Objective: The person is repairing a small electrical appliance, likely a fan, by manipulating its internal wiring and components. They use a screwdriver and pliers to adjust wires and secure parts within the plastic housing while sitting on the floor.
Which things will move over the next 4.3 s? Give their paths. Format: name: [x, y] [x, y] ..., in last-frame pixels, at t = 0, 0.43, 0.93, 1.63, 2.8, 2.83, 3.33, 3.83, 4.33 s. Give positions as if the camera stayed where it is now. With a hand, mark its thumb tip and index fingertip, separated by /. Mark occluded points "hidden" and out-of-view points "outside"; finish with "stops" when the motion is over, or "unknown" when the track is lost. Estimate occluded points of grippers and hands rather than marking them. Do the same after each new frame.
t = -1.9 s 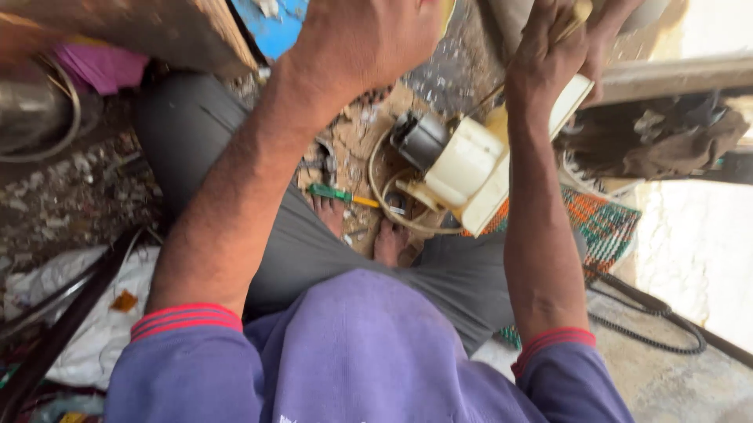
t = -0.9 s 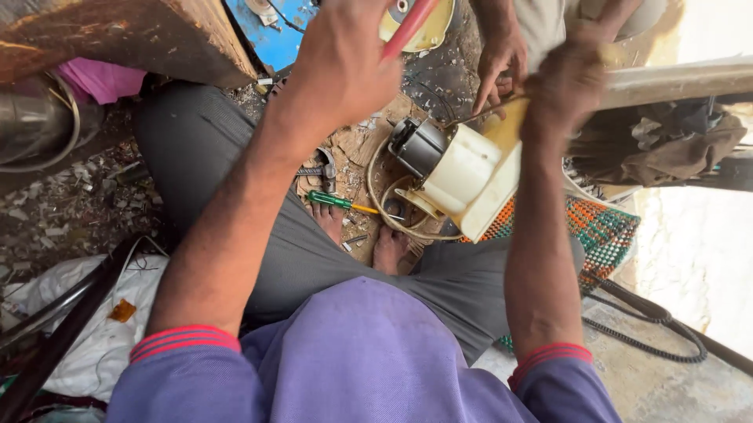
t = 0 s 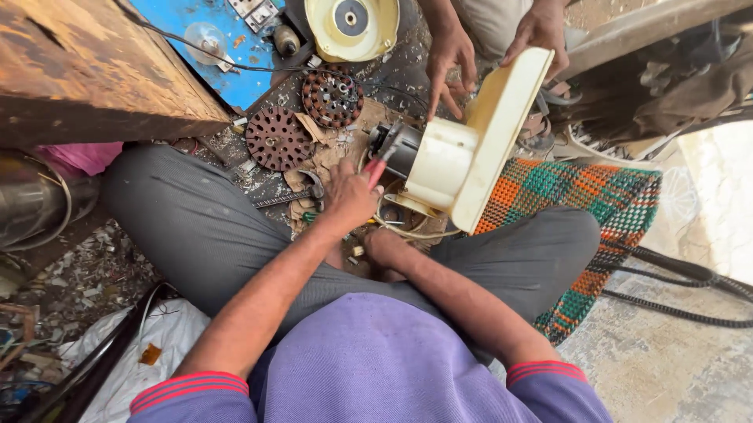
red-handled pliers: [381, 161] [389, 168] [395, 167] [407, 159] [346, 138] [343, 138] [335, 166] [345, 196] [345, 196]
cream plastic appliance housing with motor: [465, 153] [465, 153] [465, 153] [465, 153] [465, 153] [465, 153] [465, 153] [458, 142] [458, 134]
left hand: [378, 194]/[365, 178] [383, 191]/[387, 182] [380, 194]/[382, 185] [392, 191]/[395, 177] [325, 172]/[320, 155] [321, 173]/[316, 158] [324, 196]/[310, 182] [466, 182]/[421, 113] [439, 150]/[398, 95]
right hand: [365, 252]/[367, 247] [352, 247]/[359, 231] [375, 208]/[369, 201] [379, 204]/[373, 203] [461, 147]/[455, 141] [460, 148]/[455, 142] [519, 158]/[500, 157] [442, 190]/[467, 175] [407, 197]/[447, 166]

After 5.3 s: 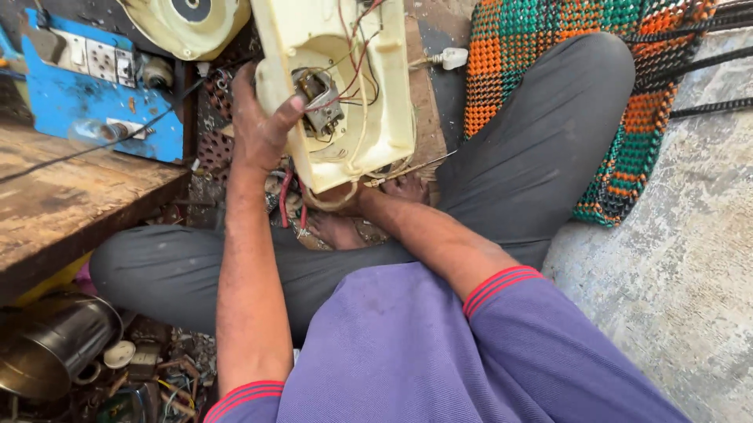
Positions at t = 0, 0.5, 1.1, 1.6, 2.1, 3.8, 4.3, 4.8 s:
cream plastic appliance housing with motor: [335, 82] [308, 89] [304, 86] [304, 85] [304, 84] [320, 76] [318, 82] [321, 91]
green-handled screwdriver with yellow shaft: [353, 189] [395, 176] [303, 47] [299, 42] [303, 43] hidden hidden [276, 44]
left hand: [297, 100]/[244, 63] [251, 104]/[223, 62] [243, 102]/[223, 57] [239, 106]/[223, 60] [241, 98]/[228, 55] [257, 77]/[243, 43] [224, 60]/[240, 49] [239, 71]/[243, 54]
right hand: [314, 201]/[318, 197] [412, 202]/[401, 178] [289, 59]/outside [286, 52]/outside [292, 53]/[329, 4] unknown

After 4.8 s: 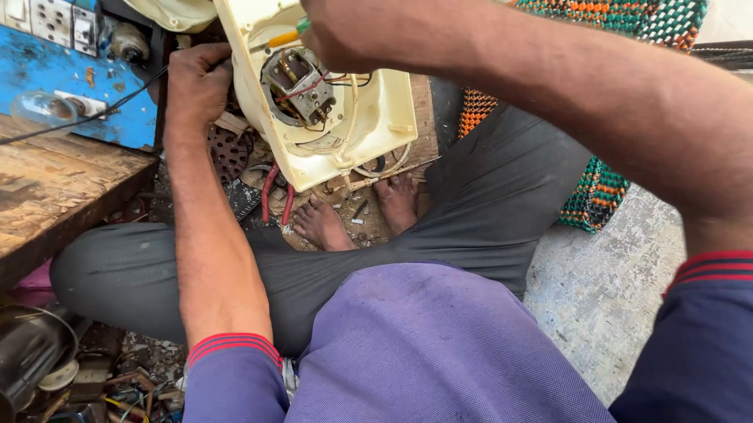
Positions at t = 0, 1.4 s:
right hand: [313, 28]/[334, 18] [328, 40]/[343, 38]

